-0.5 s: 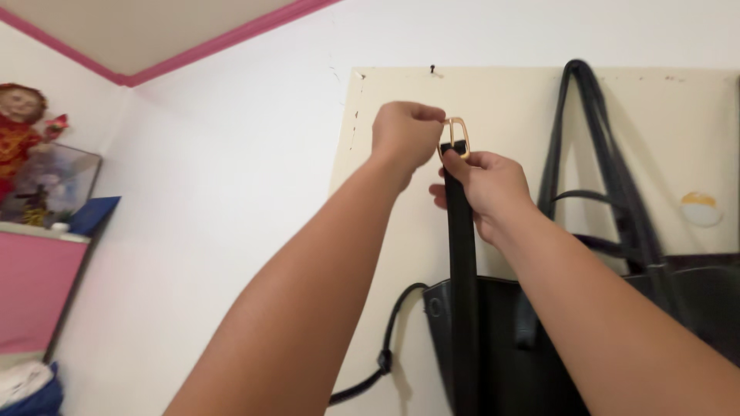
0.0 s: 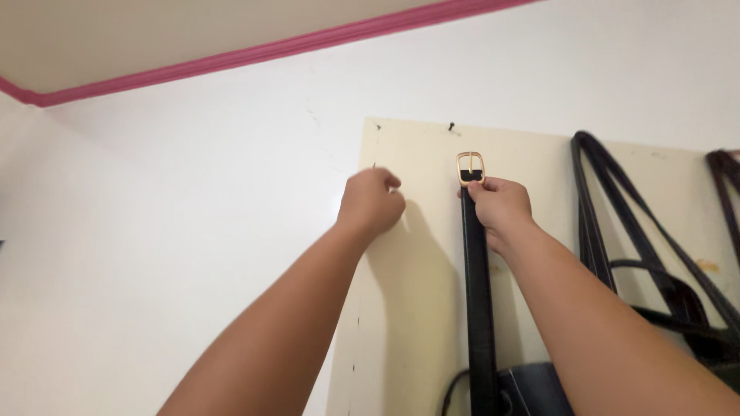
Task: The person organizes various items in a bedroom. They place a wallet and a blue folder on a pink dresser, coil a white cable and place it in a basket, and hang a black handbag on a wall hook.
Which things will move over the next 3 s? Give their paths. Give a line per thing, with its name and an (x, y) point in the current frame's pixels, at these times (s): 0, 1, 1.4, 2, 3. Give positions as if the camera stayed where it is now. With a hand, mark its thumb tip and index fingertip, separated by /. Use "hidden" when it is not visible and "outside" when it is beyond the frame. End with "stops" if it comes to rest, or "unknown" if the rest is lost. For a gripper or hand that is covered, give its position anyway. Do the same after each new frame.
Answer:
black belt with gold buckle: (478, 283) (491, 238) (464, 283) (464, 283) hidden
left hand: (395, 195)/(397, 185) (431, 172)/(439, 163) (430, 218)/(424, 162) outside/(296, 321) unknown
right hand: (471, 184)/(465, 187) (478, 134)/(479, 132) (447, 183)/(488, 142) (306, 385)/(355, 313) unknown

